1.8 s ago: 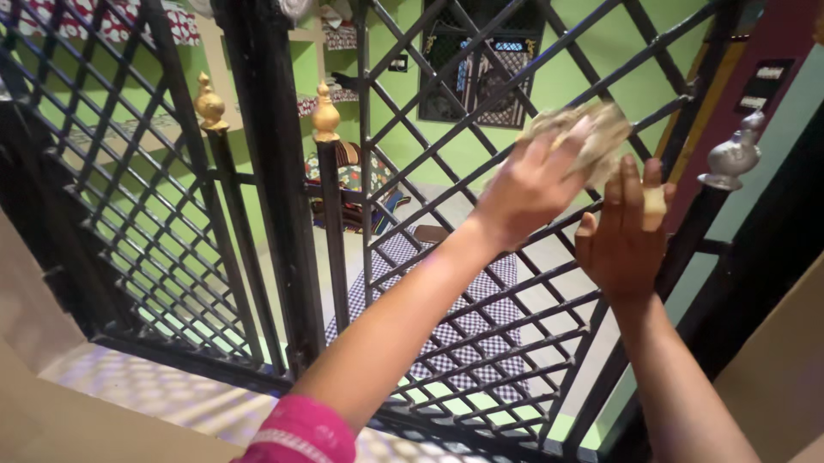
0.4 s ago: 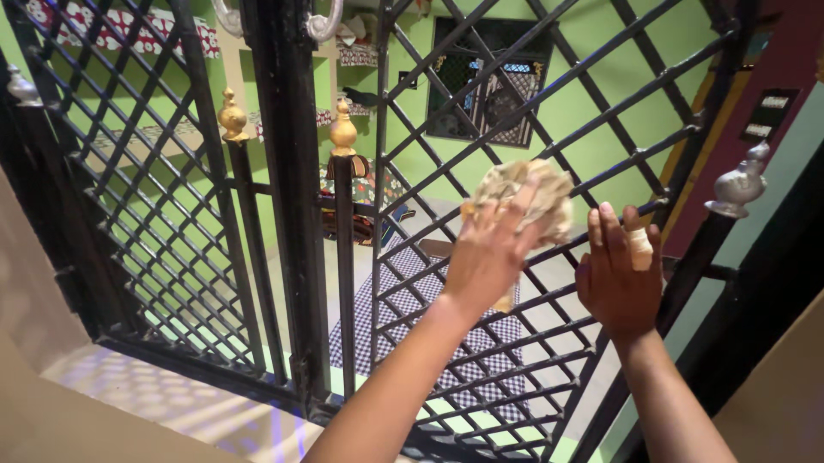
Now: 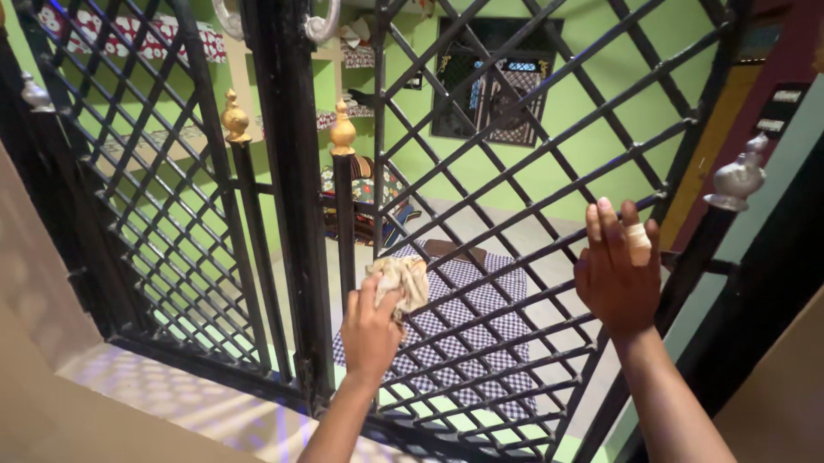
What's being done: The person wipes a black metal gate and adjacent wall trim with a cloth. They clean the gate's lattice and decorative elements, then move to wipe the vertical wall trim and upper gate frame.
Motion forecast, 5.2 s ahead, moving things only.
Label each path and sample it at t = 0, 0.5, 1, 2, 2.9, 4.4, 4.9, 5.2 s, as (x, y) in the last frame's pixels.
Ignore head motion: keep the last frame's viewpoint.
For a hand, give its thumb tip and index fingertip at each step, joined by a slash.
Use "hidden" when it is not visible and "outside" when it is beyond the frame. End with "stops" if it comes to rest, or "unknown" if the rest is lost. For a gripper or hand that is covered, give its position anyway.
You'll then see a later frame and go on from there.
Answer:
crumpled beige cloth: (399, 283) (606, 187) (487, 257) (523, 252) (353, 202) (354, 183) (362, 248) (338, 172)
left hand: (393, 320)/(398, 291) (616, 224)/(652, 192) (484, 282)/(496, 270) (526, 285)/(540, 274) (367, 232)/(357, 190) (380, 197)/(385, 167) (387, 260)/(385, 240) (354, 185)/(337, 150)
right hand: (591, 248)/(593, 210) (583, 253)/(631, 217) (600, 257)/(639, 217) (551, 290)/(558, 253) (411, 234)/(412, 184) (420, 211)/(415, 164) (422, 221)/(412, 171) (423, 221)/(416, 174)

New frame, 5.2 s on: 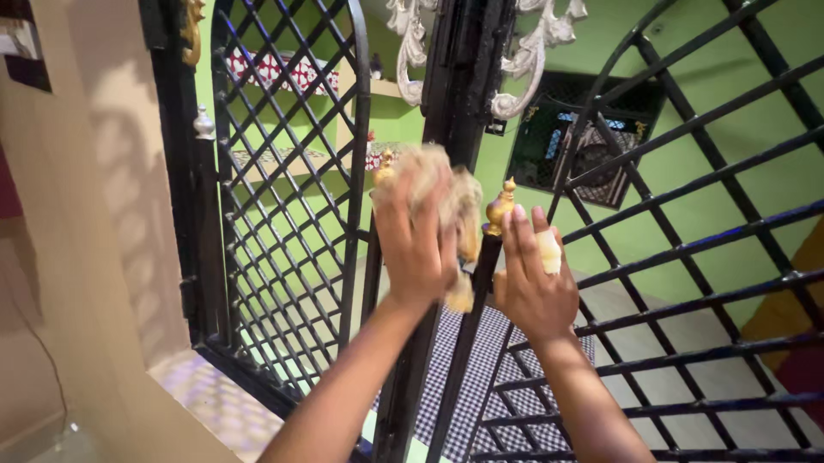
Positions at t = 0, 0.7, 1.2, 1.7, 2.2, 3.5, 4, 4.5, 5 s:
crumpled beige cloth: (435, 203) (458, 174) (438, 204) (474, 184) (443, 215) (437, 245) (427, 287) (424, 244) (420, 260)
left hand: (448, 217)/(440, 182) (460, 169)/(434, 140) (442, 198)/(420, 159) (462, 178)/(461, 152) (440, 231)/(445, 195) (464, 281)/(472, 243) (444, 322)/(439, 287) (467, 284)/(441, 218) (446, 295)/(436, 274)
right hand: (510, 260)/(510, 212) (525, 265)/(528, 215) (500, 233)/(490, 183) (490, 225)/(484, 185) (495, 237)/(503, 182) (488, 235)/(492, 196) (490, 239)/(482, 215) (481, 241)/(478, 221) (489, 241)/(483, 210)

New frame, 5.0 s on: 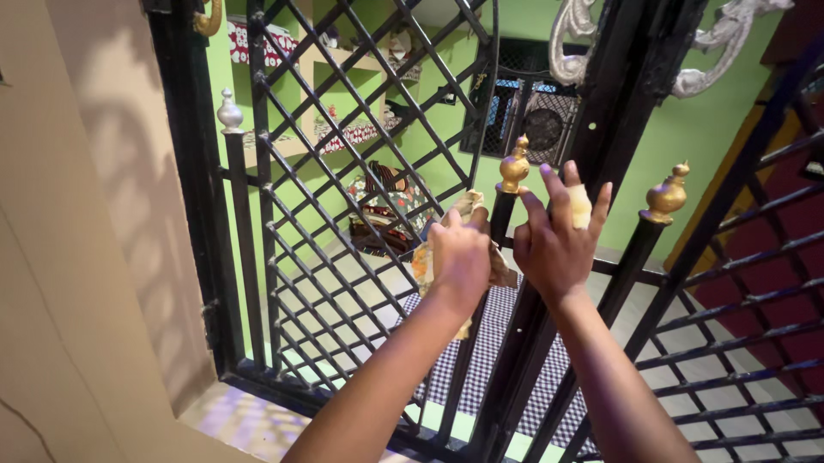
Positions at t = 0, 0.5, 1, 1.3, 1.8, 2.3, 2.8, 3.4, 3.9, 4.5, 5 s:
crumpled beige cloth: (458, 242) (465, 270) (489, 161) (486, 208) (478, 222) (532, 220) (552, 244) (554, 98) outside outside outside
left hand: (487, 273)/(475, 255) (479, 293)/(479, 272) (514, 172)/(515, 126) (503, 232)/(496, 187) (498, 239)/(483, 207) (511, 189)/(501, 161) (549, 261)/(515, 178) (556, 68)/(549, 40) (547, 3)/outside outside outside
right hand: (531, 222)/(525, 192) (542, 218)/(538, 186) (553, 228)/(554, 181) (558, 232)/(560, 183) (557, 237)/(557, 192) (537, 231)/(559, 203) (549, 224)/(569, 183) (597, 130)/(613, 69) (608, 24)/outside (596, 24)/outside (600, 26)/outside

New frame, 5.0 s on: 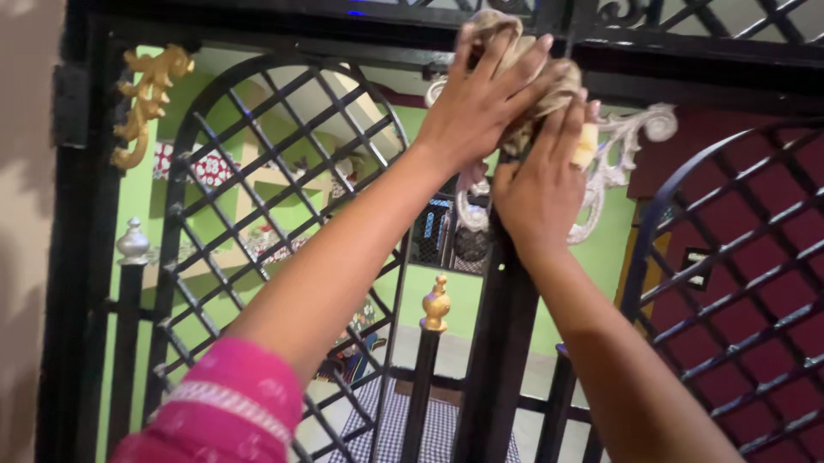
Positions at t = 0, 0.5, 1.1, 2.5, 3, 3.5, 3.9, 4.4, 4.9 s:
crumpled beige cloth: (525, 77) (484, 60) (564, 83) (501, 134) (506, 154) (498, 157) (493, 155) (503, 164) (507, 168)
left hand: (520, 98)/(564, 61) (471, 69)/(473, 49) (553, 89)/(548, 89) (488, 143)/(493, 132) (483, 162)/(495, 143) (503, 178)/(507, 154) (486, 187)/(503, 151) (498, 175)/(497, 170) (499, 177)/(498, 172)
right hand: (514, 160)/(569, 99) (527, 168)/(582, 102) (550, 157)/(588, 107) (534, 188)/(554, 137) (544, 193)/(556, 145) (534, 189)/(552, 147) (532, 185)/(550, 142) (546, 183)/(559, 137) (545, 183)/(559, 136)

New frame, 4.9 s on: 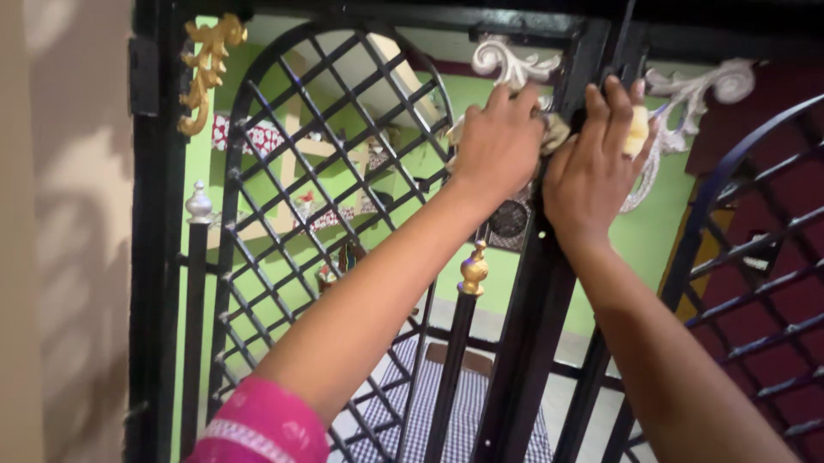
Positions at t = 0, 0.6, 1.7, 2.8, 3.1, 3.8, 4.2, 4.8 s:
crumpled beige cloth: (541, 129) (538, 93) (513, 131) (484, 152) (505, 49) (581, 43) (558, 43) (473, 75)
left hand: (533, 138)/(531, 133) (529, 116)/(554, 78) (506, 152)/(521, 109) (472, 165)/(491, 131) (488, 51)/(496, 30) (572, 67)/(579, 48) (561, 106)/(569, 65) (470, 127)/(483, 84)
right hand: (578, 141)/(593, 93) (561, 143)/(577, 97) (554, 137)/(568, 96) (554, 141)/(566, 97) (563, 142)/(577, 101) (559, 144)/(590, 89) (561, 154)/(579, 94) (579, 156)/(591, 98)

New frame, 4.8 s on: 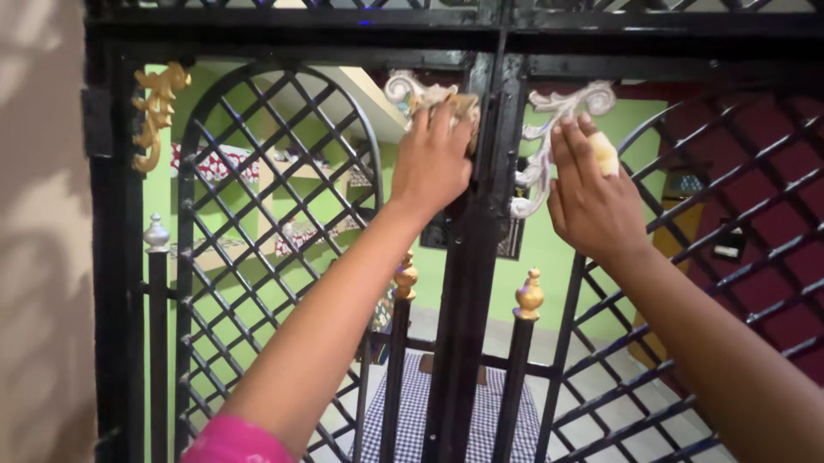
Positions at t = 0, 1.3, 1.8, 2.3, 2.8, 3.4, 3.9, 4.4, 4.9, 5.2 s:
crumpled beige cloth: (455, 116) (505, 95) (487, 103) (462, 73) (464, 88) (465, 93) (458, 102) (456, 113) (464, 129) (463, 133)
left hand: (457, 161)/(464, 123) (506, 131)/(518, 100) (486, 146)/(498, 107) (462, 105)/(470, 75) (458, 106)/(456, 93) (462, 127)/(467, 104) (463, 129)/(450, 107) (457, 159)/(457, 125) (455, 166)/(475, 129) (456, 175)/(473, 138)
right hand: (555, 180)/(558, 128) (562, 180)/(566, 130) (561, 180)/(557, 156) (559, 186)/(568, 129) (563, 186)/(570, 134) (576, 187)/(575, 143) (575, 191)/(575, 150) (578, 192)/(579, 155) (578, 197)/(577, 158) (578, 201)/(578, 160)

